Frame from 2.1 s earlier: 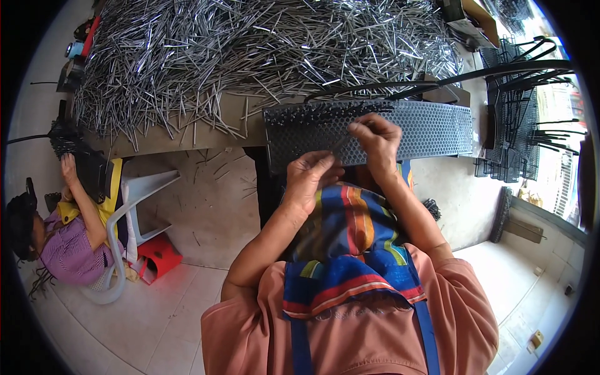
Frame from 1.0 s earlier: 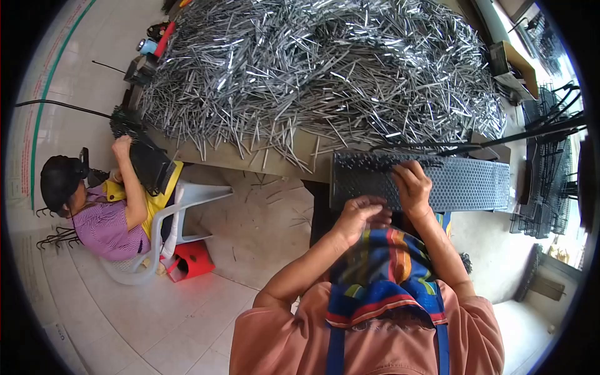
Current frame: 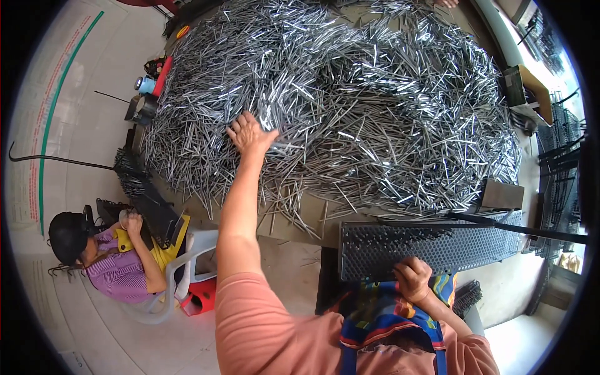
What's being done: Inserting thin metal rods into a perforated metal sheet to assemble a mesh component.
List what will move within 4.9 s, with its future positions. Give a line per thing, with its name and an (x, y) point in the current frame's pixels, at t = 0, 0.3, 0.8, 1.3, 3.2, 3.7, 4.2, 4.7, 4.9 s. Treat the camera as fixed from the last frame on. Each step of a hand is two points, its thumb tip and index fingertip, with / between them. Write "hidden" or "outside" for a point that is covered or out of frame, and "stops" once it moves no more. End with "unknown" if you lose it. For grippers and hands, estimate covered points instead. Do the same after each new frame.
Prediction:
bundle of thin metal rods: hidden (262, 117) (262, 119) (232, 111) (298, 182) (299, 168) (385, 313) (393, 289) (392, 288)
left hand: (274, 130)/(243, 113) (276, 128)/(246, 109) (270, 126)/(257, 117) (250, 119)/(241, 114) (316, 178)/(305, 170) (317, 173)/(317, 171) (394, 317)/(402, 300) (401, 295)/(404, 282) (401, 295)/(404, 280)
right hand: (396, 272)/(397, 267) (395, 272)/(395, 267) (394, 272)/(395, 268) (393, 271)/(393, 268) (325, 181)/(325, 170) (349, 206)/(354, 185) (383, 305)/(369, 291) (408, 287)/(412, 290) (406, 282)/(409, 288)

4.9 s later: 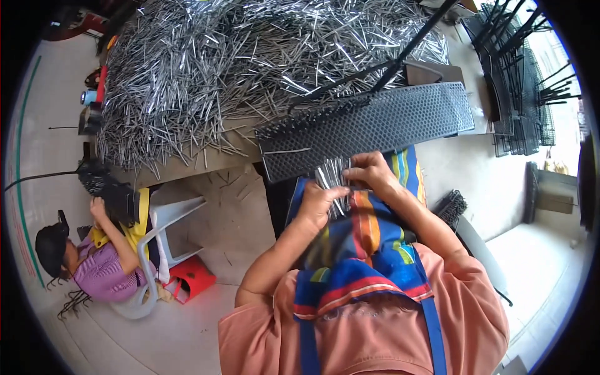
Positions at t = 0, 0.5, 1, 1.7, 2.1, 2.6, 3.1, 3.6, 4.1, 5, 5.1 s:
bundle of thin metal rods: (334, 185) (335, 191) (322, 192) (325, 190) (325, 191) (323, 193) (323, 192) (322, 189) (322, 192) (318, 193) (315, 193)
left hand: (348, 192)/(346, 176) (347, 195)/(347, 185) (335, 195)/(334, 190) (336, 193)/(334, 184) (338, 193)/(335, 183) (336, 197)/(335, 186) (334, 194)/(334, 186) (335, 193)/(334, 184) (336, 194)/(334, 184) (332, 193)/(332, 190) (327, 192)/(327, 189)
right hand: (346, 173)/(352, 179) (349, 179)/(355, 181) (357, 138)/(355, 133) (350, 125)/(348, 120) (343, 123)/(342, 117) (347, 124)/(345, 119) (346, 128)/(343, 122) (344, 131)/(343, 124) (356, 144)/(357, 147) (353, 120)/(352, 114) (351, 121)/(350, 115)

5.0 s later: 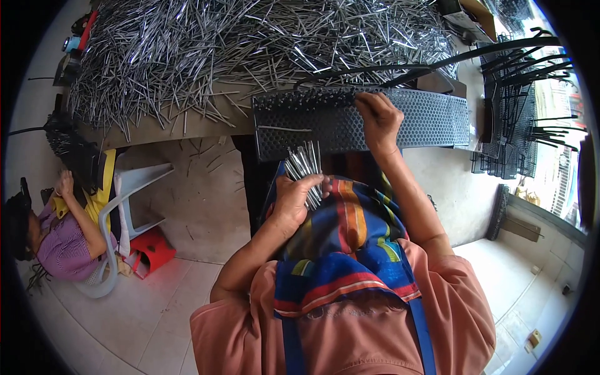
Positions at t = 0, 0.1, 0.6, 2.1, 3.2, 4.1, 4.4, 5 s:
bundle of thin metal rods: (307, 174) (303, 173) (270, 158) (281, 174) (277, 176) stops
single thin metal rod: (285, 128) (285, 128) hidden (284, 114) hidden hidden hidden hidden
left hand: (322, 177)/(322, 173) (317, 175)/(317, 172) (285, 162)/(286, 157) (294, 175)/(293, 167) (290, 176)/(289, 168) stops
right hand: (360, 103)/(362, 96) (357, 104)/(358, 97) (315, 153)/(309, 139) (290, 119)/(286, 113) (281, 124)/(276, 117) (258, 120)/(256, 112) (261, 117)/(258, 110) (268, 123)/(258, 113)

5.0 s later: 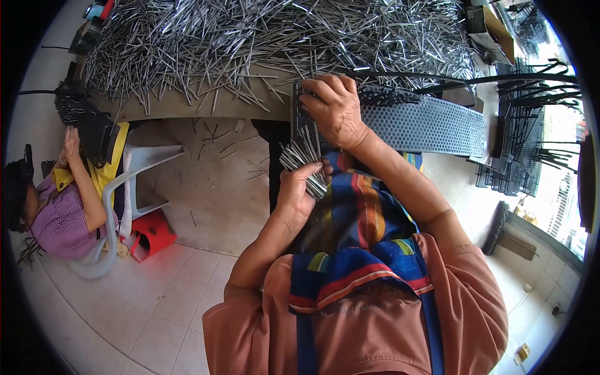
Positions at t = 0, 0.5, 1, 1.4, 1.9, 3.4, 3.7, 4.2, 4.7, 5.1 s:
bundle of thin metal rods: (307, 163) (307, 162) (311, 166) (313, 162) (313, 162) (317, 163) (319, 162) (315, 156) (322, 161) (324, 165)
left hand: (319, 163)/(319, 156) (319, 163)/(319, 156) (325, 162)/(325, 158) (325, 158)/(327, 156) (326, 158)/(327, 156) (330, 158)/(331, 156) (332, 157)/(333, 156) (331, 154)/(330, 147) (336, 160)/(336, 152) (338, 165)/(338, 162)
right hand: (312, 110)/(304, 99) (321, 114)/(320, 102) (341, 116)/(341, 115) (333, 104)/(336, 98) (332, 102)/(334, 96) (340, 101)/(344, 96) (336, 102)/(339, 96) (329, 99)/(332, 97) (348, 123)/(350, 123) (356, 103)/(355, 98)

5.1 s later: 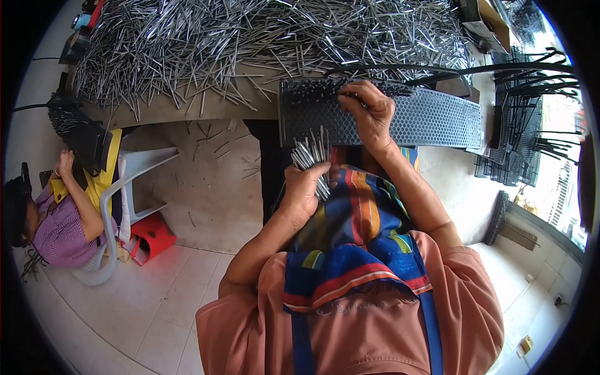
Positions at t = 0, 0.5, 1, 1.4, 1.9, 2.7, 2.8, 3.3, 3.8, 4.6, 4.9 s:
bundle of thin metal rods: (314, 163) (318, 161) (319, 164) (319, 163) (318, 160) (336, 158) (331, 159) (321, 159) stops
left hand: (328, 162)/(328, 159) (333, 163)/(334, 157) (334, 164)/(335, 159) (333, 163)/(334, 157) (334, 160)/(334, 151) (346, 164)/(351, 153) (342, 166)/(346, 153) (335, 167)/(339, 159) (333, 168)/(335, 157) (328, 162)/(330, 158) (332, 161)/(335, 157)
right hand: (343, 99)/(342, 94) (344, 99)/(343, 93) (342, 99)/(341, 93) (336, 99)/(336, 91) (337, 121)/(340, 116) (330, 93)/(329, 92) (331, 94)/(330, 91) (335, 97)/(329, 92) (329, 97)/(321, 89) (344, 108)/(337, 102) (341, 113)/(340, 108)

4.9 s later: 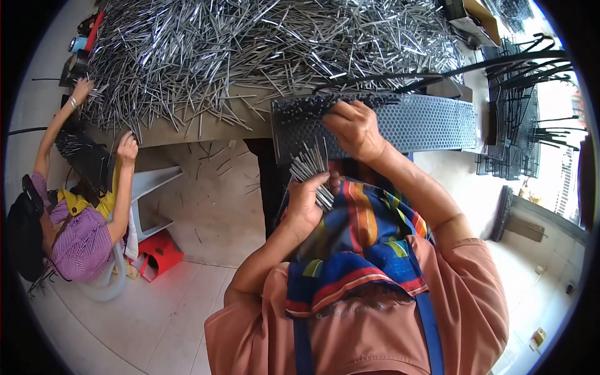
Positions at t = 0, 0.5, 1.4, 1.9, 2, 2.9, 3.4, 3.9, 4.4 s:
bundle of thin metal rods: (313, 175) (316, 172) (316, 180) (324, 174) (325, 174) (326, 174) (326, 174) (329, 172) (333, 175)
left hand: (326, 174)/(329, 170) (330, 170)/(330, 163) (331, 173)/(331, 168) (337, 172)/(337, 166) (338, 172)/(337, 165) (341, 175)/(339, 164) (344, 171)/(342, 159) (342, 171)/(343, 165) (347, 177)/(346, 166)
right hand: (332, 128)/(330, 123) (321, 117)/(323, 112) (351, 129)/(350, 128) (346, 119)/(345, 113) (347, 120)/(345, 114) (337, 117)/(336, 110) (352, 143)/(352, 143) (356, 115)/(360, 109) (348, 116)/(347, 109)

